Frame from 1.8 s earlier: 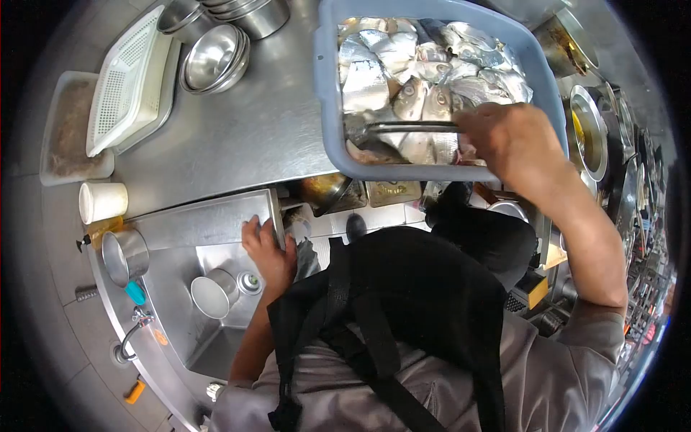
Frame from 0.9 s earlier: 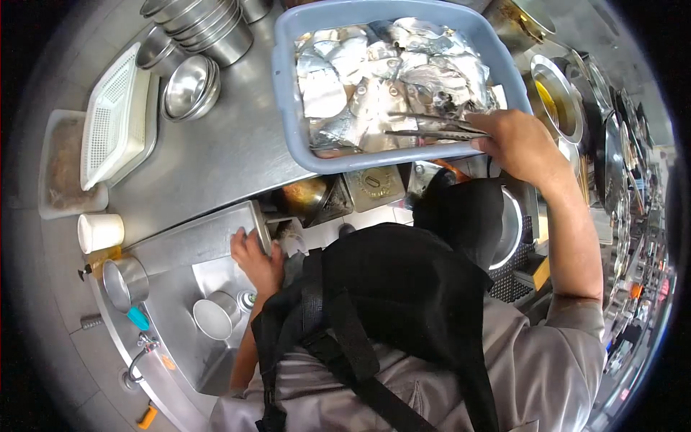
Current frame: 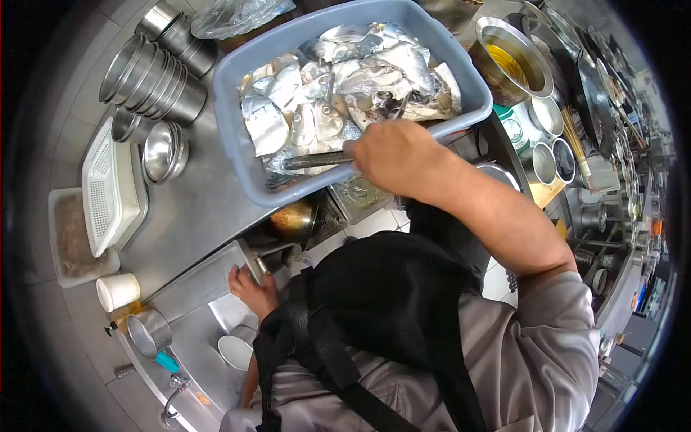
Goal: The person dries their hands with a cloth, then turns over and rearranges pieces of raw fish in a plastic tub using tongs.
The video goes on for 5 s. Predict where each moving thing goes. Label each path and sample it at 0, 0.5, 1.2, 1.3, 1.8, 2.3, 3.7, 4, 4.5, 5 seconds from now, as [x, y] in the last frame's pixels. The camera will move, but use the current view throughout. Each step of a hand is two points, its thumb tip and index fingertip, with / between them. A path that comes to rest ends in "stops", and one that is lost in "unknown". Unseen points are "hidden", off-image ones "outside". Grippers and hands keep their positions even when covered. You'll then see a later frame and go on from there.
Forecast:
metal tongs: [322, 160] [396, 88] [396, 90] [394, 83] [392, 85] [400, 86] [387, 86] [401, 58] [358, 27] [286, 80]
small silver fish piece: hidden hidden hidden hidden hidden hidden hidden [340, 37] [325, 38] [237, 88]
right hand: [364, 163]/[365, 151] [438, 103]/[437, 88] [433, 104]/[435, 93] [436, 100]/[436, 88] [437, 100]/[435, 88] [447, 104]/[442, 86] [430, 106]/[432, 92] [441, 80]/[440, 58] [399, 36]/[401, 34] [325, 82]/[326, 70]

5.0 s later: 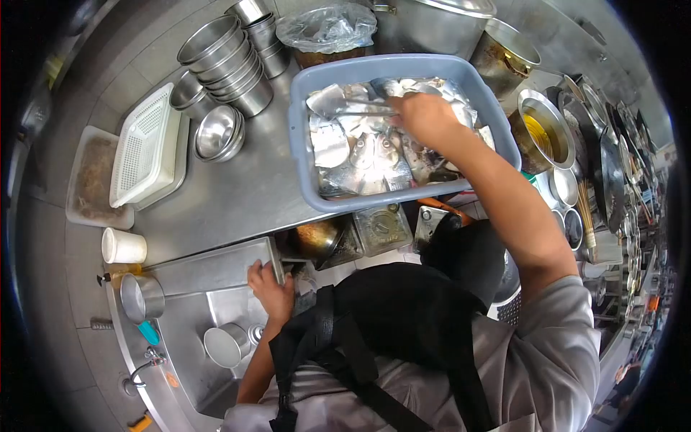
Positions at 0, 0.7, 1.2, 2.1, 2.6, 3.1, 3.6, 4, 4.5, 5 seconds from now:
metal tongs: [365, 108] [415, 104] [406, 90] [447, 154] [486, 131] [429, 134] [469, 140] [464, 118] [453, 137] [455, 112]
blue-silver fish head: [391, 87] [391, 87] [389, 85] [358, 96] stops
triangular silver fish piece: hidden hidden hidden [465, 123] [463, 121] [371, 110] [370, 125] stops
large silver fish piece: hidden hidden hidden [432, 126] [432, 126] [432, 126] [432, 126] [424, 116] [372, 134] [373, 139]
right hand: [398, 120]/[399, 110] [448, 123]/[450, 110] [437, 104]/[440, 105] [469, 170]/[472, 159] [506, 150]/[511, 146] [459, 147]/[461, 133] [492, 163]/[496, 157] [491, 145]/[495, 136] [483, 167]/[487, 152] [474, 129]/[481, 129]

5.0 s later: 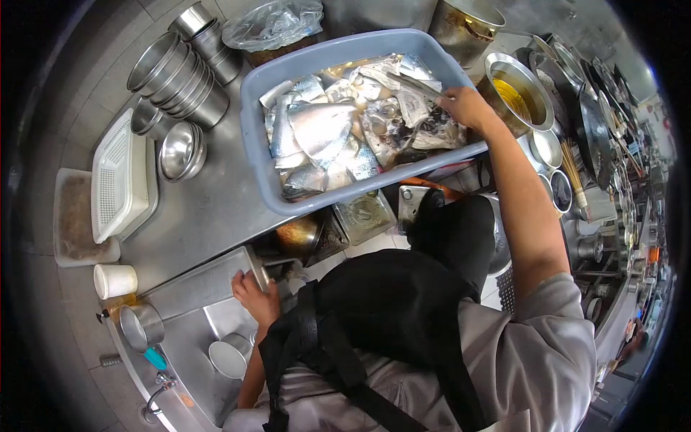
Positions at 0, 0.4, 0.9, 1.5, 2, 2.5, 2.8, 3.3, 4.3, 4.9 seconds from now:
metal tongs: [416, 86] [406, 73] [332, 127] [393, 83] [402, 65] [426, 47] [430, 46] [327, 159] [395, 165] [393, 148]
pale fleshy fish piece: [380, 75] [373, 64] [284, 115] stops
ragged fish collar piece: hidden hidden [369, 80] [369, 82] [360, 67] [377, 40] [382, 39] [324, 116] stops
right hand: [438, 101]/[447, 100] [432, 88]/[437, 82] [380, 139]/[375, 121] [415, 100]/[425, 98] [431, 78]/[439, 79] [459, 71]/[466, 62] [467, 72]/[474, 63] [379, 168]/[382, 147] [445, 177]/[446, 162] [430, 165]/[427, 149]

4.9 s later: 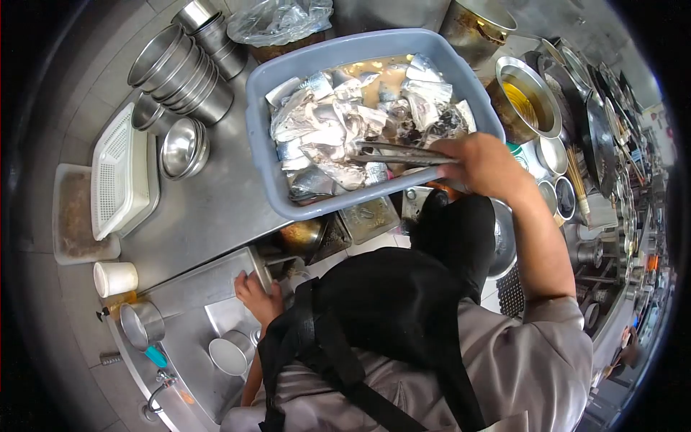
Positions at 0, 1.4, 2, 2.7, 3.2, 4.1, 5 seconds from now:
metal tongs: [405, 154] [460, 122] [466, 127] [469, 119] [461, 121] [442, 113] [453, 111]
silver and white fish piece: [424, 103] [424, 106] [420, 106] [419, 105] [417, 104] [403, 100] [400, 99]
right hand: [442, 173]/[439, 156] [491, 140]/[495, 146] [495, 145]/[503, 158] [501, 137]/[507, 152] [492, 136]/[498, 149] [472, 127]/[485, 144] [487, 132]/[492, 117]

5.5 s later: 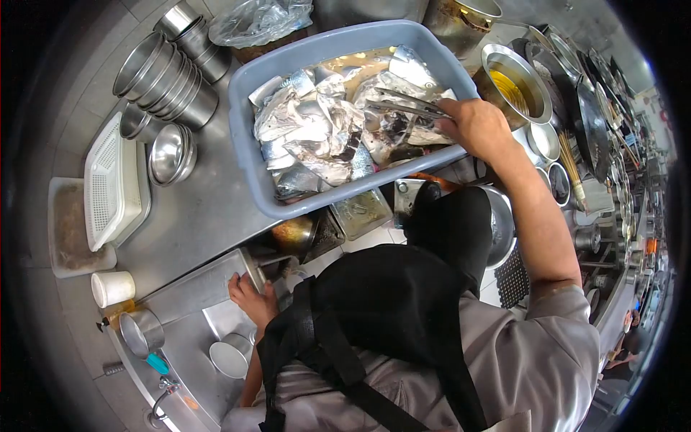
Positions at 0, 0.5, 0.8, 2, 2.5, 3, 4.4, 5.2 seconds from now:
metal tongs: [410, 104] [419, 103] [429, 101] [379, 39] [413, 67] [395, 64] [424, 60] [408, 51]
silver and white fish piece: [381, 92] [381, 92] [381, 91] [328, 34] [337, 66] stops
right hand: [446, 125]/[447, 109] [450, 122]/[457, 110] [460, 121]/[465, 111] [420, 64]/[420, 62] [442, 83]/[450, 73] [419, 75]/[423, 75] [458, 64]/[457, 61] [427, 34]/[429, 34]

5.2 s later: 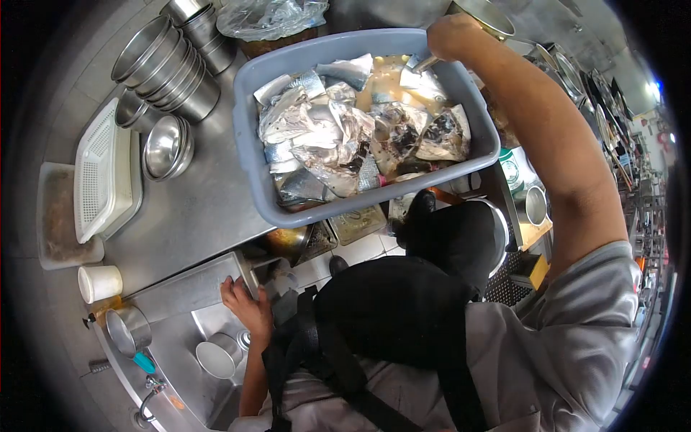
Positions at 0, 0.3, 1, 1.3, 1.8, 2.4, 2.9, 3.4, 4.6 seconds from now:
metal tongs: [425, 64] [441, 68] [449, 74] [457, 77] [471, 131] [493, 161] [458, 95] [460, 107] [426, 96]
right hand: [447, 48]/[448, 48] [463, 54]/[463, 53] [471, 64]/[469, 62] [488, 70]/[492, 70] [495, 157]/[505, 163] [513, 184]/[525, 187] [488, 103]/[495, 105] [485, 122]/[492, 122] [445, 102]/[456, 102]

